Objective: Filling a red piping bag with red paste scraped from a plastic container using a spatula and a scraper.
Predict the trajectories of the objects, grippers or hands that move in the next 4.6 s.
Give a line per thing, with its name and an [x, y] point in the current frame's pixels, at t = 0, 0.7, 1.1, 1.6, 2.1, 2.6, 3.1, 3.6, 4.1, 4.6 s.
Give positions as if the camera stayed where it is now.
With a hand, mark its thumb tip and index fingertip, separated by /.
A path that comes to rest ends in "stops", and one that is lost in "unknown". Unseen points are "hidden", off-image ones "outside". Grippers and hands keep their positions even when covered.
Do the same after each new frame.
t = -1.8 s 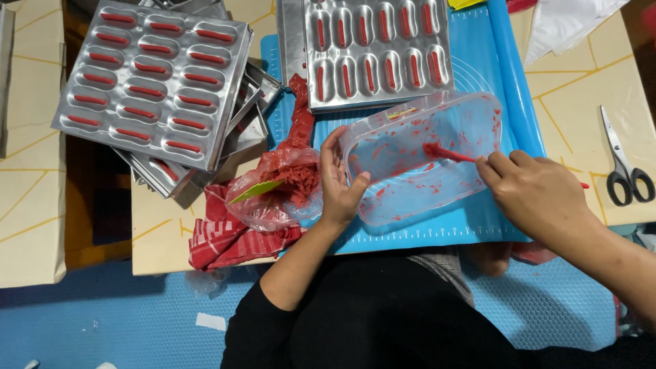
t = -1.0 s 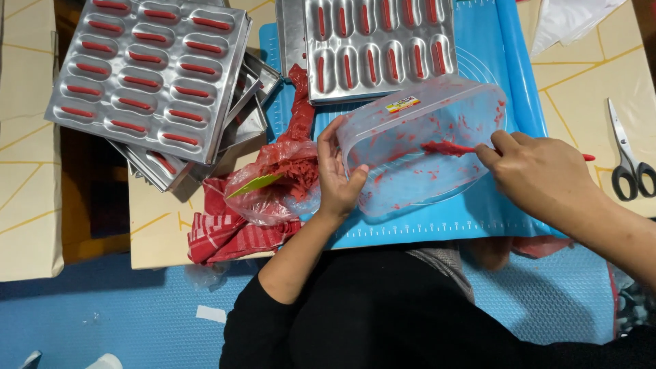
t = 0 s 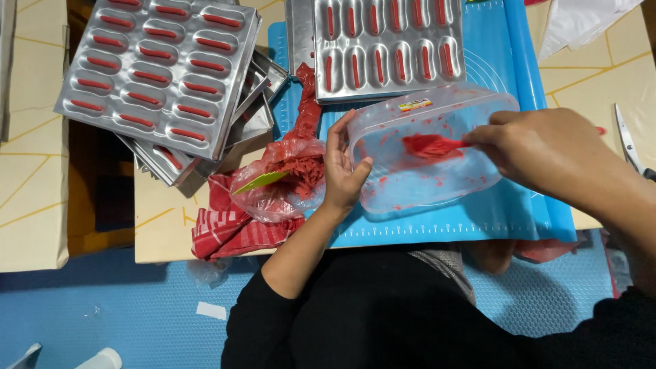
clear plastic container: [430, 150] [436, 151] [435, 148] [433, 145] [433, 145] [430, 136] [431, 133] [435, 143] [436, 146] [439, 147]
red spatula: [461, 145] [482, 155] [439, 168] [401, 181] [432, 176] [413, 194] [413, 199] [419, 190] [409, 179] [419, 186]
left hand: [368, 164]/[352, 113] [382, 175]/[360, 123] [377, 165]/[355, 118] [371, 150]/[350, 110] [367, 137]/[355, 106] [361, 140]/[348, 109] [356, 137]/[348, 108] [360, 148]/[353, 111] [362, 149]/[355, 112] [370, 156]/[360, 114]
right hand: [496, 155]/[477, 139] [504, 163]/[516, 168] [459, 181]/[463, 175] [425, 188]/[412, 181] [446, 181]/[441, 181] [437, 203]/[426, 204] [428, 203]/[416, 202] [451, 204]/[436, 195] [424, 186]/[413, 184] [455, 209]/[428, 185]

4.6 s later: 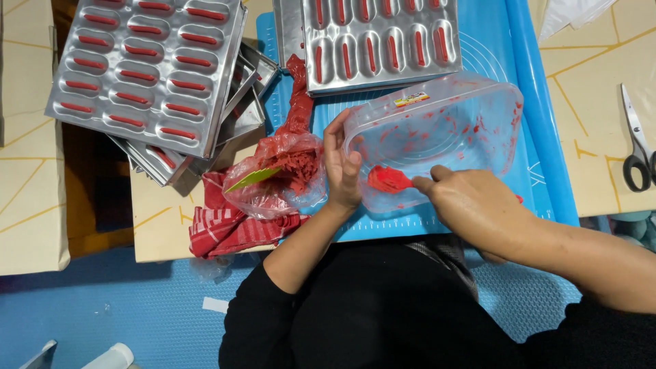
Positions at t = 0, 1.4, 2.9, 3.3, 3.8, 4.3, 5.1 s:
clear plastic container: [432, 142] [439, 152] [452, 131] stops
red spatula: [412, 183] [491, 169] [337, 192] [309, 195] [332, 201] [344, 202] [321, 203]
lime green serrated scraper: [254, 178] [254, 178] [272, 196] [277, 199] [274, 198] [272, 194] [277, 202]
left hand: [357, 156]/[347, 111] [386, 156]/[360, 110] [264, 215]/[267, 209] [270, 213]/[274, 210] [265, 210]/[270, 207] [261, 206]/[265, 204] [270, 219]/[274, 217]
right hand: [450, 206]/[422, 182] [508, 193]/[507, 179] [352, 203]/[339, 191] [328, 207]/[311, 194] [362, 216]/[340, 203] [377, 218]/[354, 204] [348, 212]/[328, 201]

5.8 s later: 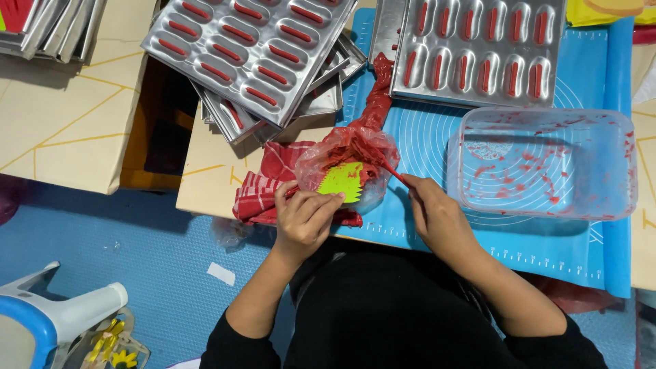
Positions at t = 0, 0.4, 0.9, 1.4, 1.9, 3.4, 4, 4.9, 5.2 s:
red spatula: [398, 176] [386, 186] [409, 192] [384, 189] [393, 180] [389, 192] [388, 190] [397, 192] [399, 194]
lime green serrated scraper: [340, 182] [339, 181] [341, 179] [337, 185] [312, 183] [363, 201] [340, 180] [322, 175] [321, 172]
left hand: [335, 199]/[341, 196] [333, 191]/[341, 189] [332, 191]/[340, 191] [328, 202]/[341, 198] [303, 190]/[301, 187] [360, 220]/[368, 212] [330, 189]/[333, 179] [314, 183]/[320, 176] [311, 182]/[315, 176]
right hand: [413, 190]/[401, 175] [407, 209]/[395, 189] [434, 219]/[418, 197] [423, 209]/[400, 190] [419, 197]/[402, 179] [416, 204]/[397, 195] [415, 205]/[399, 192] [416, 208]/[401, 191] [418, 210]/[405, 193]

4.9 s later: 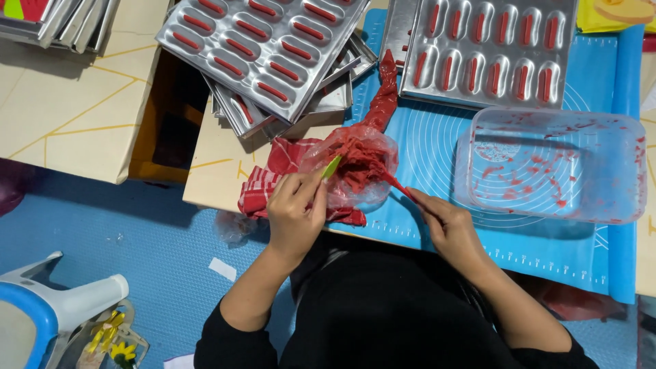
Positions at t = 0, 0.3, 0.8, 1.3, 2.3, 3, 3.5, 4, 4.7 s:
red spatula: [403, 190] [405, 192] [393, 189] [393, 198] [416, 197] [403, 181] [395, 185] [415, 188] [401, 195]
lime green serrated scraper: [330, 169] [329, 167] [348, 184] [346, 182] [348, 164] [358, 164] [346, 159] [323, 167] [350, 191]
left hand: [322, 177]/[328, 170] [318, 176]/[322, 170] [345, 201]/[351, 192] [339, 193]/[346, 187] [333, 175]/[338, 162] [347, 173]/[353, 162] [334, 163]/[342, 160] [317, 170]/[320, 164] [341, 197]/[346, 192]
right hand: [422, 206]/[407, 188] [423, 208]/[411, 190] [414, 212]/[399, 188] [417, 223]/[402, 197] [462, 231]/[439, 197] [442, 198]/[421, 168] [425, 198]/[409, 182] [451, 212]/[424, 189] [430, 222]/[413, 200]

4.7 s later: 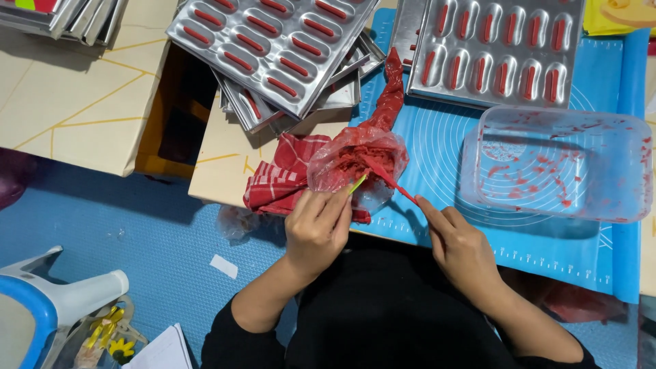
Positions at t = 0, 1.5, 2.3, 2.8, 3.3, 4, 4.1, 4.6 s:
red spatula: [405, 193] [412, 206] [414, 184] [420, 182] [394, 184] [382, 181] [383, 178] [389, 194]
lime green serrated scraper: [356, 186] [356, 159] [340, 166] [348, 190] [349, 190] [349, 195] [349, 195] [343, 178]
left hand: [347, 192]/[351, 186] [351, 167]/[356, 160] [334, 172]/[332, 164] [348, 202]/[356, 202] [344, 205]/[351, 202] [346, 210]/[351, 206] [343, 214]/[348, 211] [339, 193]/[345, 188]
right hand: [433, 221]/[416, 198] [428, 223]/[413, 201] [428, 199]/[414, 188] [434, 194]/[421, 176] [424, 206]/[400, 185] [412, 198]/[386, 181] [413, 195]/[387, 177] [424, 210]/[397, 192]

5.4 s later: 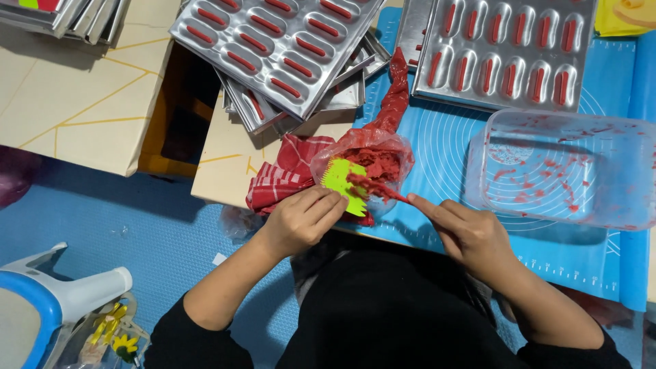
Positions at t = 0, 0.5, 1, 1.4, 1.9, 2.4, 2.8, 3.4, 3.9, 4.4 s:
red spatula: [400, 198] [391, 182] [405, 195] [399, 187] [401, 190] [390, 188] [393, 180] [399, 188] [366, 202] [381, 184]
lime green serrated scraper: [345, 184] [347, 193] [335, 178] [330, 178] [334, 188] [352, 210] [350, 209] [306, 168] [348, 187] [327, 194]
left hand: [340, 200]/[346, 198] [338, 213]/[342, 214] [341, 201]/[343, 201] [339, 203]/[341, 204] [341, 211]/[341, 215] [356, 236]/[356, 236] [350, 236]/[352, 237] [293, 180]/[281, 185] [332, 200]/[324, 204] [312, 202]/[299, 210]
right hand: [438, 212]/[408, 194] [423, 198]/[397, 181] [436, 209]/[414, 193] [431, 204]/[407, 186] [431, 206]/[410, 189] [427, 200]/[398, 185] [427, 195]/[397, 179] [418, 201]/[402, 186] [385, 216]/[370, 200] [396, 202]/[385, 182]

